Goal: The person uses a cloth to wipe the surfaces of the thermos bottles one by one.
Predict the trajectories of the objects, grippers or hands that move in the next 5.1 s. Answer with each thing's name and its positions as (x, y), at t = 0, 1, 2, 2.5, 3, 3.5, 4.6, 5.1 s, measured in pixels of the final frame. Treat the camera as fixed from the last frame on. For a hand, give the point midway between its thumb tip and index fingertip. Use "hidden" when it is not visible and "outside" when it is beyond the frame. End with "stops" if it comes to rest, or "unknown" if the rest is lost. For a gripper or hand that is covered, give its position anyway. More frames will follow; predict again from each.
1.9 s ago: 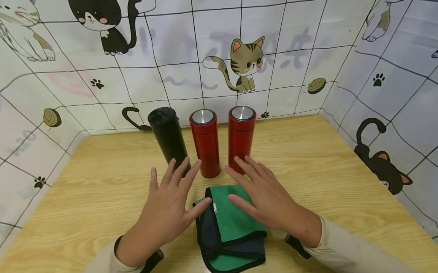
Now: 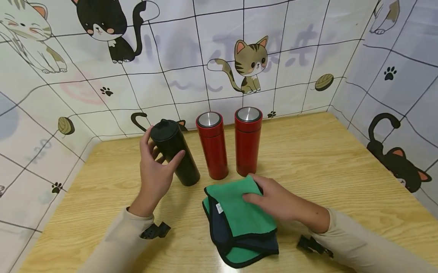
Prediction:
black thermos bottle: (176, 152) (223, 192) (224, 195) (224, 195) (223, 195) (222, 194) stops
green cloth with black trim: (240, 218) (256, 188) (254, 192) (256, 189) (255, 192) stops
left hand: (171, 139) (221, 177) (229, 185) (229, 185) (228, 184) stops
right hand: (245, 194) (260, 166) (245, 190) (248, 183) stops

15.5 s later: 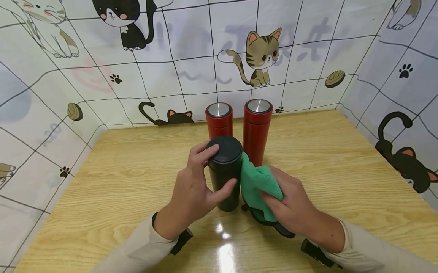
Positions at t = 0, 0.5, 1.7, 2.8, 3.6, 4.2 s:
black thermos bottle: (227, 174) (228, 176) (226, 180) (208, 185) stops
green cloth with black trim: (260, 189) (263, 187) (263, 187) (261, 172) stops
left hand: (226, 162) (226, 160) (236, 167) (235, 176) stops

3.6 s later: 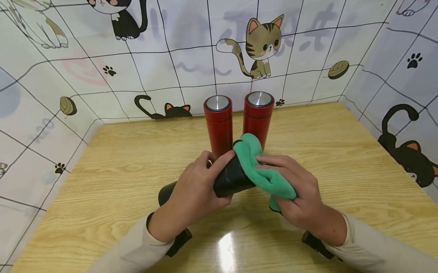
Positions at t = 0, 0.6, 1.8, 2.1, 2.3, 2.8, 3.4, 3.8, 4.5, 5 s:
black thermos bottle: (209, 182) (208, 184) (226, 180) (217, 172) (213, 168) (206, 161) (202, 166) (192, 167) (157, 135) (156, 133)
green cloth with black trim: (264, 172) (264, 173) (268, 189) (259, 189) (259, 192) (251, 206) (252, 207) (250, 206) (251, 202) (252, 201)
left hand: (235, 174) (234, 174) (240, 171) (230, 158) (215, 144) (217, 156) (213, 163) (199, 154) (159, 120) (157, 118)
right hand: (267, 174) (265, 171) (265, 163) (259, 162) (256, 165) (252, 170) (251, 172) (252, 173) (254, 170) (254, 170)

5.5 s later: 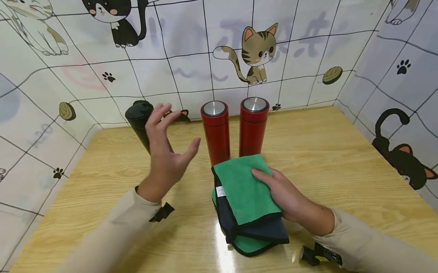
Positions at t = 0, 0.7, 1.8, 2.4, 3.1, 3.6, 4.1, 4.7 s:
green cloth with black trim: (248, 202) (250, 199) (266, 173) (264, 178) stops
red thermos bottle with silver top: (218, 135) (218, 135) (231, 183) stops
left hand: (188, 123) (219, 115) (238, 164) (239, 167) stops
right hand: (250, 172) (254, 169) (274, 158) (260, 174) (263, 168) stops

